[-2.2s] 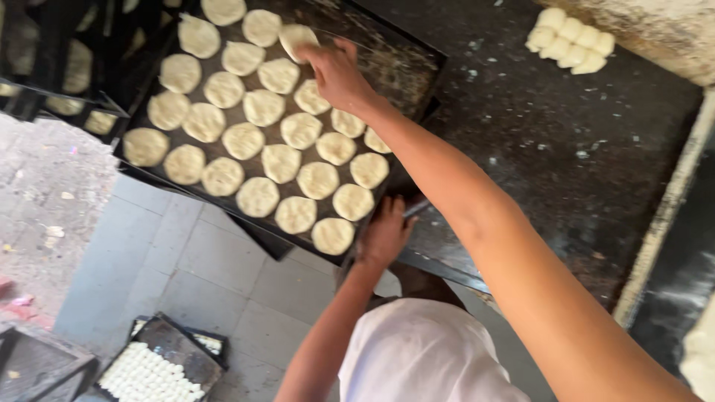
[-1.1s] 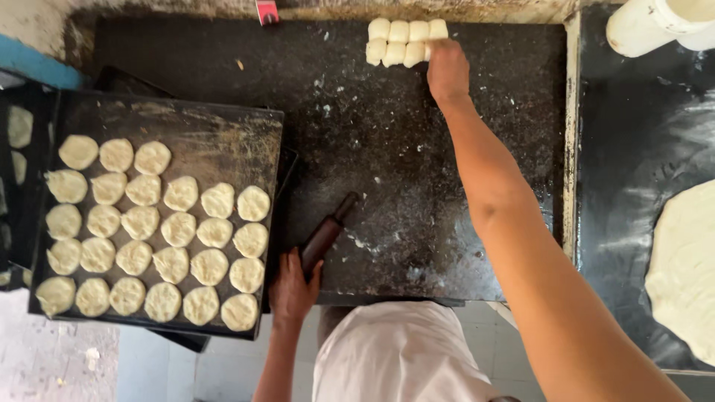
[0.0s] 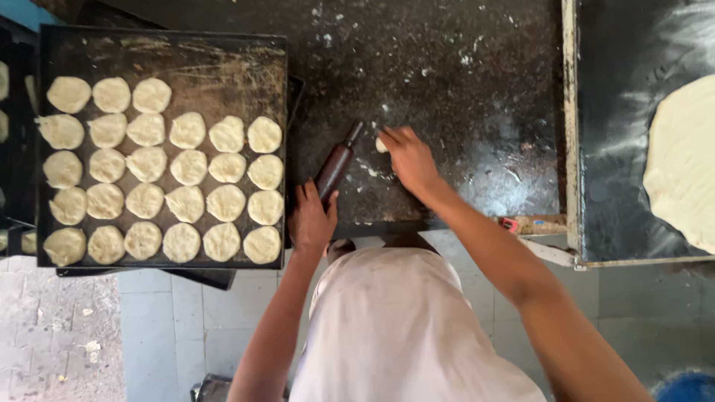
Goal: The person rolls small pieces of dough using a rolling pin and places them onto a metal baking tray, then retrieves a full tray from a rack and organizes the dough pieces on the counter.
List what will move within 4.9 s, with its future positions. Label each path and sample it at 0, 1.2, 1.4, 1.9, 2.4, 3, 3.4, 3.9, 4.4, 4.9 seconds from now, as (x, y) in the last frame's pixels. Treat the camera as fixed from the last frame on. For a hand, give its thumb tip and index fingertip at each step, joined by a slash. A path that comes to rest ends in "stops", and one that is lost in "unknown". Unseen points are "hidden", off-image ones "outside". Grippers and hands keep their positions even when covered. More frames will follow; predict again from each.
dark wooden rolling pin: (333, 171) (384, 197) (329, 172) (332, 183) (342, 192) (336, 164) (337, 156) (340, 156) (371, 162) (330, 169)
small dough piece: (382, 143) (396, 171) (385, 165) (203, 108) (184, 105) (194, 87) stops
small dough piece: hidden hidden hidden hidden hidden outside (401, 130) (382, 153) (390, 166) (375, 167)
left hand: (336, 196)/(310, 184) (377, 202)/(357, 175) (341, 194)/(311, 187) (335, 198)/(312, 186) (342, 203)/(323, 187) (339, 187)/(311, 176) (343, 176)/(313, 171) (349, 181)/(318, 168) (374, 174)/(340, 161) (339, 188)/(309, 183)
right hand: (393, 157)/(379, 136) (410, 154)/(408, 135) (391, 166)/(389, 155) (222, 108)/(219, 106) (192, 116)/(181, 109) outside (408, 131)/(406, 108) (383, 186)/(381, 141) (387, 117)/(386, 115) (376, 166)/(375, 158)

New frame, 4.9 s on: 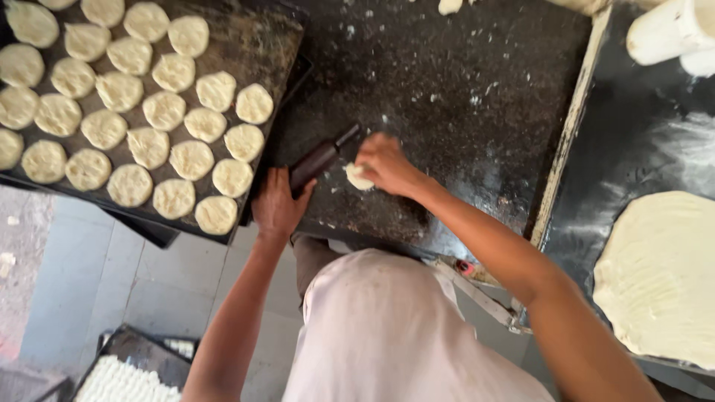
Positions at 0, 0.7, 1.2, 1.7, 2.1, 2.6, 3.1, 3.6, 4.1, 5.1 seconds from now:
dark wooden rolling pin: (313, 163) (320, 172) (320, 169) (317, 153) (321, 150) (349, 156) (356, 190) (321, 156) (320, 151) (328, 146)
small dough piece: (359, 175) (229, 48) (246, 47) stops
small dough piece: hidden outside outside (400, 153) (390, 159) (375, 168) (375, 168) (303, 115) (254, 39) (292, 66)
small dough piece: hidden outside outside outside outside outside outside outside outside (391, 122)
left hand: (316, 184)/(288, 170) (316, 187)/(296, 165) (311, 185)/(291, 165) (318, 173)/(290, 160) (321, 173)/(293, 158) (344, 178)/(319, 155) (347, 192)/(325, 165) (317, 180)/(292, 162) (314, 176)/(295, 156) (330, 168)/(302, 157)
right hand: (359, 175)/(361, 167) (255, 50)/(238, 46) outside (399, 177)/(401, 151) (384, 162)/(369, 138) (383, 158)/(386, 144) (394, 148)/(397, 132) (312, 109)/(308, 108) (270, 56)/(266, 53) (400, 142)/(389, 123)

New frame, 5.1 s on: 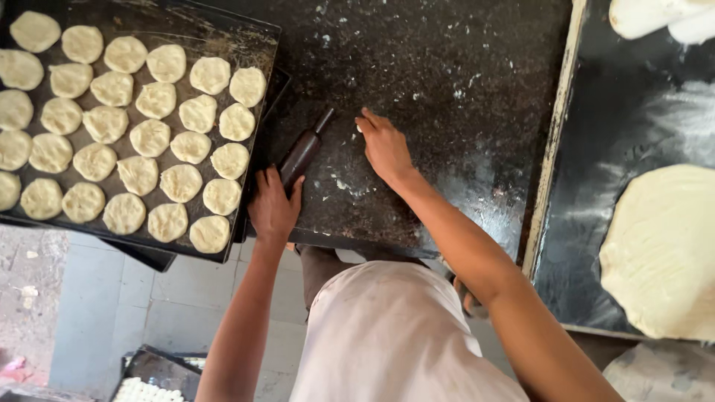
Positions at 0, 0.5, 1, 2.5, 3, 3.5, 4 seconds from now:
dark wooden rolling pin: (298, 159) (312, 177) (337, 175) (338, 187) (314, 179) (306, 143) (303, 152)
small dough piece: (361, 126) (357, 183) (352, 183) outside outside stops
left hand: (302, 180)/(274, 172) (316, 184)/(287, 172) (335, 199)/(310, 172) (321, 207)/(319, 187) (303, 203)/(286, 185) (303, 171)/(278, 159) (305, 179)/(279, 169)
right hand: (371, 146)/(357, 129) (338, 207)/(348, 162) (366, 151)/(366, 145) (40, 8)/outside outside (394, 40)/(387, 29) (378, 27)/outside

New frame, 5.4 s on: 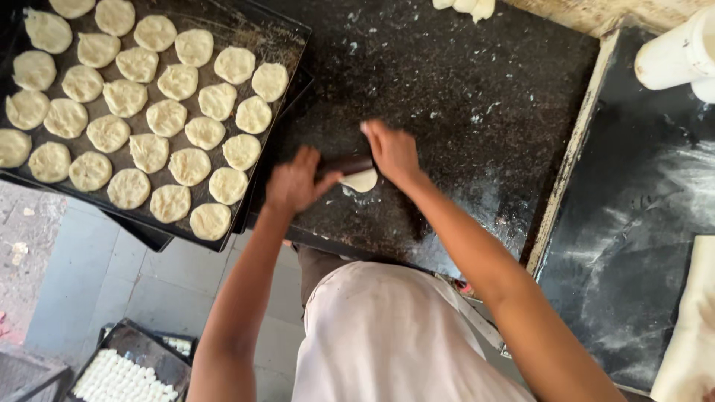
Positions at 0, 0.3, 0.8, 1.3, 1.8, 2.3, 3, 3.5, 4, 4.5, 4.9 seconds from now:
dark wooden rolling pin: (344, 168) (347, 209) (306, 183) (324, 194) (314, 197) (314, 164) (329, 158) (347, 204) (309, 178) (318, 177) (310, 186)
small dough piece: (360, 179) (360, 179) (293, 150) outside stops
small dough piece: hidden outside outside outside outside (382, 150) (352, 178) (352, 178) (279, 144) outside outside
left hand: (340, 172)/(314, 148) (334, 214)/(320, 184) (306, 201)/(286, 190) (316, 213)/(303, 193) (303, 213)/(285, 192) (313, 181)/(287, 165) (327, 182)/(302, 160) (340, 206)/(323, 176) (306, 198)/(286, 183) (311, 198)/(295, 179) (303, 203)/(282, 181)
right hand: (369, 123)/(369, 122) (382, 169)/(384, 152) (287, 145)/(288, 142) outside outside (387, 152)/(392, 126) (359, 174)/(360, 158) (382, 165)/(384, 151) (286, 136)/(289, 133) (212, 39)/(220, 45) (468, 3)/outside

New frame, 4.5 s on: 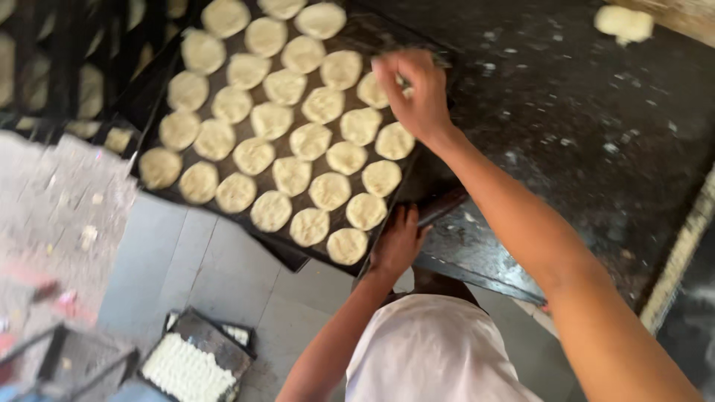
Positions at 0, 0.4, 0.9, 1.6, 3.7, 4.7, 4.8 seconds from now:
dark wooden rolling pin: (436, 209) (430, 218) (432, 198) (434, 199) (427, 223) (441, 190) (440, 184)
small dough piece: (612, 20) (616, 41) (509, 175) (483, 213) (370, 37) stops
small dough piece: (637, 27) (637, 27) (637, 27) (637, 27) hidden (492, 195) (500, 196)
left hand: (427, 229)/(409, 209) (422, 235)/(403, 212) (432, 217)/(407, 203) (440, 210)/(411, 194) (422, 233)/(401, 212) (439, 212)/(413, 198) (442, 210)/(414, 196)
right hand: (380, 76)/(383, 81) (616, 44)/(614, 30) (506, 189)/(522, 164) (470, 232)/(482, 201) unknown

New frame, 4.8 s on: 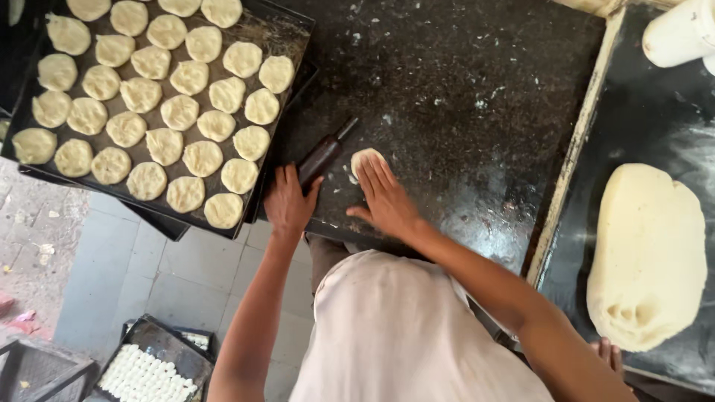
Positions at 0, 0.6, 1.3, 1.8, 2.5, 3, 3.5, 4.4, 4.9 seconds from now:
dark wooden rolling pin: (317, 160) (360, 179) (321, 189) (333, 186) (324, 171) (319, 177) (319, 186) (302, 295) (302, 375)
small dough piece: (365, 164) (368, 177) (277, 65) (274, 46) (266, 48) (266, 48) (266, 48) (266, 48) hidden
white plastic oil container: (680, 33) (680, 33) (680, 33) (706, 32) outside outside (701, 50) hidden hidden
left hand: (321, 184)/(293, 173) (353, 195)/(337, 161) (319, 207)/(299, 194) (327, 208)/(312, 186) (324, 193)/(298, 180) (326, 200)/(297, 189) (323, 207)/(296, 198) (312, 316)/(289, 308) (314, 383)/(300, 381)
right hand: (346, 213)/(359, 165) (390, 157)/(389, 151) (283, 82)/(279, 75) (268, 74)/(266, 52) outside (698, 72)/(702, 59) outside (517, 81)/(518, 84) (634, 151)/(618, 167)

